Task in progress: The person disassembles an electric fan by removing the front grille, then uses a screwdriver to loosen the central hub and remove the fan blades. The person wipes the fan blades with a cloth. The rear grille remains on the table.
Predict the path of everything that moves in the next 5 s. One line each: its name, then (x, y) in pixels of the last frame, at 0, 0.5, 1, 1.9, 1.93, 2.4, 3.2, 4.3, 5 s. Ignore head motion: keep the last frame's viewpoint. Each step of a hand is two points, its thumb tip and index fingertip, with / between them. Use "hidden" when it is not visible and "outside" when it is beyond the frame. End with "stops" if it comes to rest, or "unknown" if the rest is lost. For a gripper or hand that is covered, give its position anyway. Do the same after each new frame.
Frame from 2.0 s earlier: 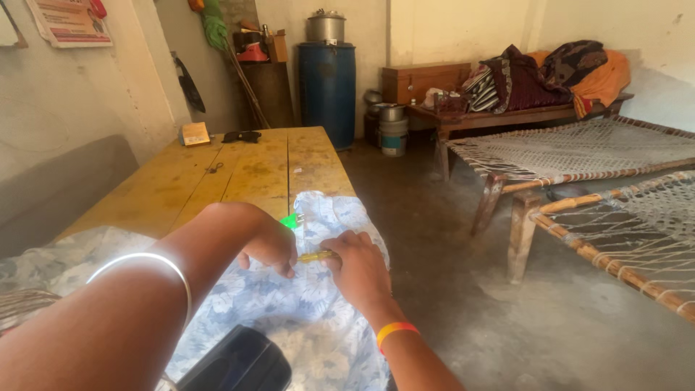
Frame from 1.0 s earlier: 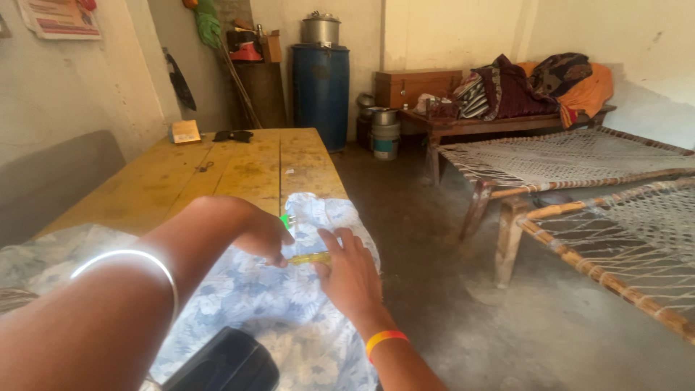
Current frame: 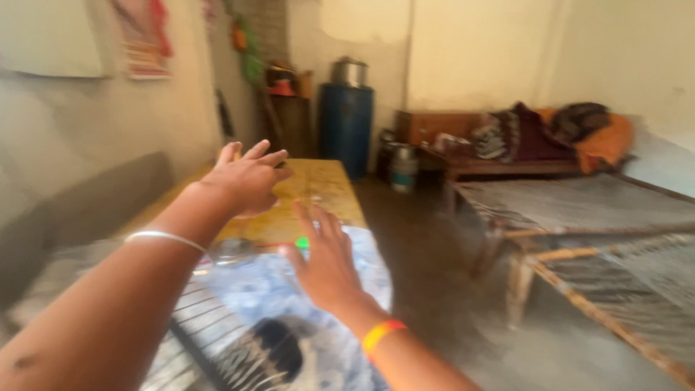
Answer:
left hand: (273, 203)/(290, 172) (174, 238)/(178, 232) (122, 252)/(132, 240) (99, 263)/(131, 251) (97, 263)/(130, 250) (98, 264)/(131, 253) (109, 263)/(137, 253) (107, 267)/(136, 255) (156, 278)/(180, 258)
right hand: (283, 250)/(297, 202) (172, 268)/(184, 236) (193, 324)/(208, 280) (179, 372)/(213, 297) (179, 374)/(214, 298) outside/(226, 303) (223, 359)/(238, 310) (170, 296)/(176, 298) (183, 298)/(183, 284)

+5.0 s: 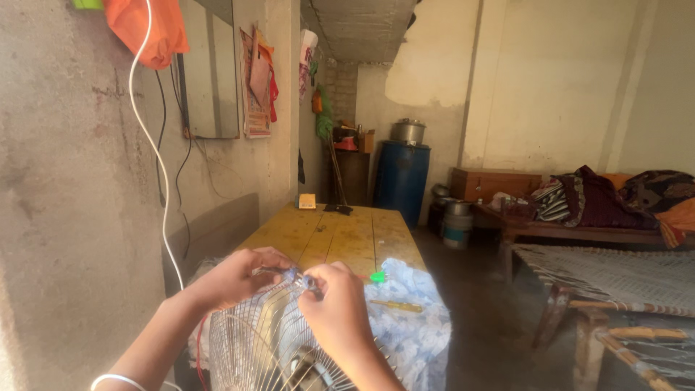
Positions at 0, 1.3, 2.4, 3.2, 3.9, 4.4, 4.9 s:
left hand: (281, 281)/(294, 270) (282, 279)/(291, 265) (268, 289)/(262, 302) (261, 289)/(254, 302) (287, 276)/(296, 269) (286, 285)/(292, 274) (289, 286)/(294, 271)
right hand: (306, 294)/(305, 284) (304, 294)/(307, 290) (324, 274)/(324, 291) (306, 287)/(320, 301) (310, 301)/(322, 302) (306, 300)/(319, 295) (304, 295)/(318, 293)

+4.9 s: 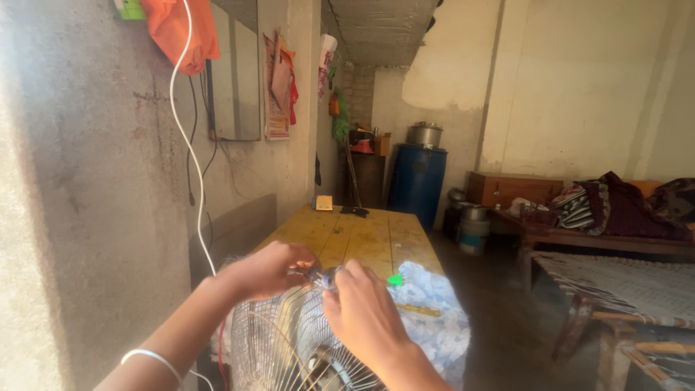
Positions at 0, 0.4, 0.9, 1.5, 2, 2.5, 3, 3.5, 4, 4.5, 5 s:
front fan grille with blue rim and center cap: (285, 348) (287, 346) (282, 344) (291, 340) (279, 351) (288, 356) (289, 353) (286, 355) (293, 357) (311, 374) (304, 376)
left hand: (311, 285)/(316, 270) (313, 280)/(316, 266) (298, 268)/(310, 267) (284, 240)/(294, 264) (276, 259)/(284, 262) (273, 258)/(283, 262) (264, 256)/(278, 262) (258, 249)/(274, 262) (265, 262)/(276, 262) (293, 259)/(301, 247) outside
right hand: (327, 293)/(341, 292) (330, 291)/(344, 289) (325, 297)/(342, 297) (327, 292)/(341, 293) (295, 331)/(338, 280) (309, 361)/(369, 313) (350, 348)/(368, 342) (319, 371)/(359, 355) outside/(400, 376) outside/(409, 381) outside

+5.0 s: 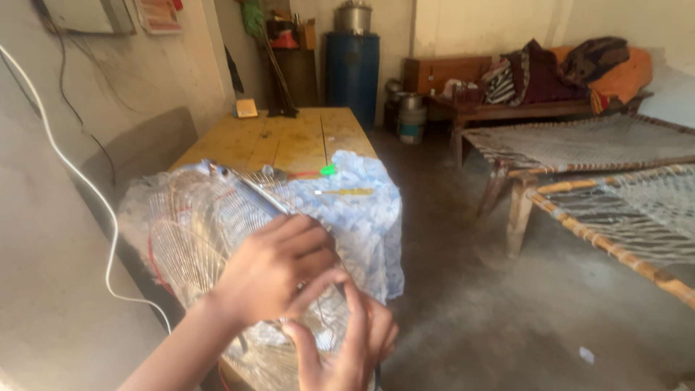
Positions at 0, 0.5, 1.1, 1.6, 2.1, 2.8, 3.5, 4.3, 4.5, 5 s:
front fan grille with blue rim and center cap: (217, 272) (240, 275) (249, 279) (243, 280) (203, 297) (210, 324) (221, 319) (197, 300) (191, 289) (158, 237)
left hand: (342, 279)/(327, 268) (340, 287)/(327, 285) (353, 350)/(368, 333) (351, 373)/(370, 355) (272, 288)/(199, 285) (272, 301)/(204, 300) (266, 294)/(205, 285) (261, 302)/(193, 285) (241, 306)/(179, 284) (141, 289)/(108, 261)
right hand: (285, 323)/(346, 283) (289, 336)/(345, 294) (323, 360)/(359, 336) (333, 370)/(372, 361) (333, 351)/(366, 339) (289, 348)/(293, 317) (268, 334)/(267, 337) (269, 326)/(264, 332) (264, 324)/(257, 321) (294, 266)/(280, 279)

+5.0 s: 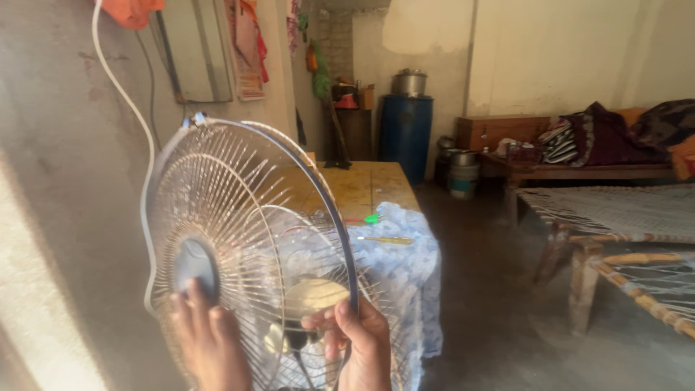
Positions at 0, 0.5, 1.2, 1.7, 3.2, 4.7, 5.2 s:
front fan grille with blue rim and center cap: (233, 266) (250, 229) (316, 211) (341, 168) (376, 183) (348, 200) (349, 194)
left hand: (214, 310)/(190, 282) (217, 276)/(179, 252) (319, 242)/(309, 203) (365, 261)/(375, 188) (333, 209)/(350, 180) (344, 227)/(352, 224) (346, 224)/(362, 221)
right hand: (343, 304)/(328, 315) (393, 268)/(375, 282) (443, 231)/(422, 239) (461, 195)/(438, 193) (410, 190)/(400, 190) (401, 227)/(398, 232) (387, 250)/(402, 247)

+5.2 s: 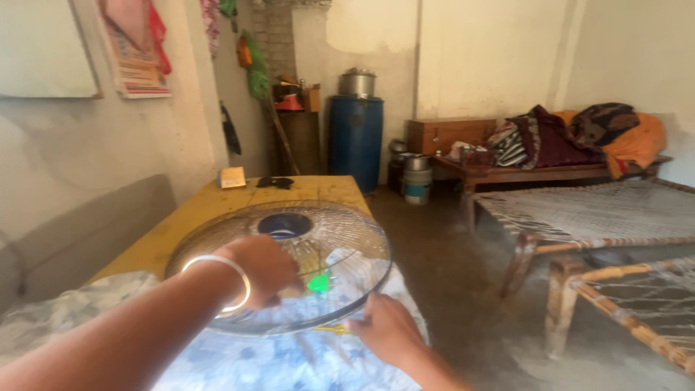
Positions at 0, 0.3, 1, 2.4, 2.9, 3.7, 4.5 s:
yellow screwdriver: (331, 328) (333, 338) (273, 300) outside outside outside outside
front fan grille with blue rim and center cap: (282, 258) (268, 271) (241, 319) stops
left hand: (281, 306)/(308, 292) (275, 297)/(294, 284) (164, 343)/(173, 362) outside/(86, 375) (98, 390)/(84, 362) (104, 387)/(80, 361) (100, 389)/(84, 366)
right hand: (349, 325)/(371, 316) (356, 339)/(363, 328) (298, 316)/(297, 305) outside outside outside outside

